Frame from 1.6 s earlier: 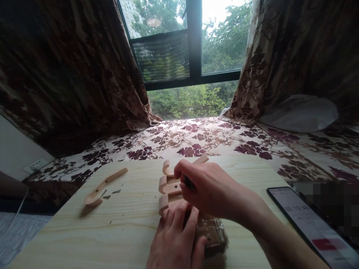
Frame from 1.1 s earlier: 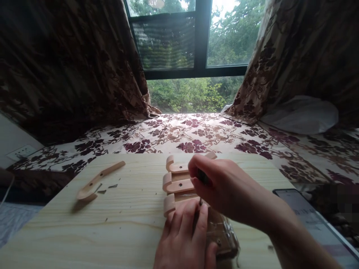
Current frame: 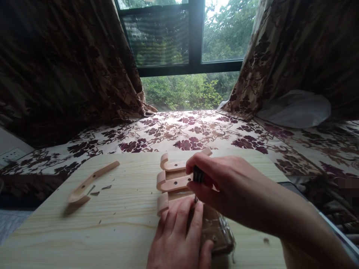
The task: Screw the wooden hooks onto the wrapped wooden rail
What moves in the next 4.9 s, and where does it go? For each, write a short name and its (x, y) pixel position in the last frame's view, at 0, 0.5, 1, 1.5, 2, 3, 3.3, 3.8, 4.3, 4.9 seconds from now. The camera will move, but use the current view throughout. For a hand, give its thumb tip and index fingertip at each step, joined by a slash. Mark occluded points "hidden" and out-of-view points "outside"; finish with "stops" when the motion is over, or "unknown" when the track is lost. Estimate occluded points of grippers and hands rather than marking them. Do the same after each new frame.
screwdriver with dark green handle: (197, 178) (197, 180) (196, 176) (197, 172) (197, 170) (196, 174) (197, 173) (195, 174) (197, 174) (195, 176)
left hand: (198, 236)/(201, 205) (198, 236)/(200, 206) (200, 236)/(200, 205) (198, 235)/(200, 205) (199, 236)/(200, 205) (200, 235)/(201, 205) (199, 236)/(201, 205) (198, 236)/(201, 205) (200, 236)/(201, 205) (178, 229)/(184, 209)
right hand: (194, 184)/(194, 179) (190, 188)/(198, 188) (191, 182)/(200, 183) (190, 176)/(205, 179) (188, 172)/(202, 174) (188, 182)/(194, 179) (188, 178)/(200, 179) (188, 183)/(202, 182) (189, 181)/(200, 180) (186, 183)/(200, 184)

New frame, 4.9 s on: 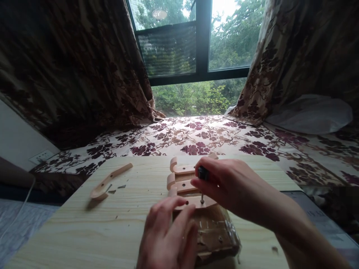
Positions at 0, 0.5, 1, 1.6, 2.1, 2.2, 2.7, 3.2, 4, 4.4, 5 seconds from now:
screwdriver with dark green handle: (203, 177) (203, 177) (200, 175) (200, 177) (198, 180) (199, 177) (201, 177) (204, 178) (201, 191) (200, 194) (201, 195)
left hand: (188, 223)/(193, 205) (175, 208)/(173, 189) (174, 211)/(173, 190) (174, 211)/(170, 189) (215, 243)/(207, 211) (216, 240)/(207, 209) (215, 237)/(204, 205) (215, 238)/(207, 207) (213, 241)/(208, 204) (214, 243)/(208, 206) (211, 240)/(208, 206)
right hand: (195, 183)/(207, 184) (196, 183)/(202, 182) (194, 180)/(202, 181) (195, 183)/(203, 186) (200, 190)/(209, 191) (199, 186)/(209, 188) (198, 184)/(202, 183) (200, 184)/(203, 183) (204, 184)/(206, 188) (209, 184)/(211, 193) (202, 186)/(205, 194)

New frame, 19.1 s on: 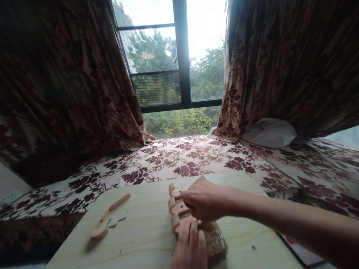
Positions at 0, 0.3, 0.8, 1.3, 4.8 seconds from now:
screwdriver with dark green handle: hidden hidden (200, 214) (199, 215) (201, 225)
small dark metal screw: hidden hidden (201, 219) (200, 222) (199, 230)
right hand: (194, 211)/(191, 209) (195, 208)/(192, 207) (195, 206)/(191, 205) (196, 208)/(194, 210) (209, 223)/(213, 228)

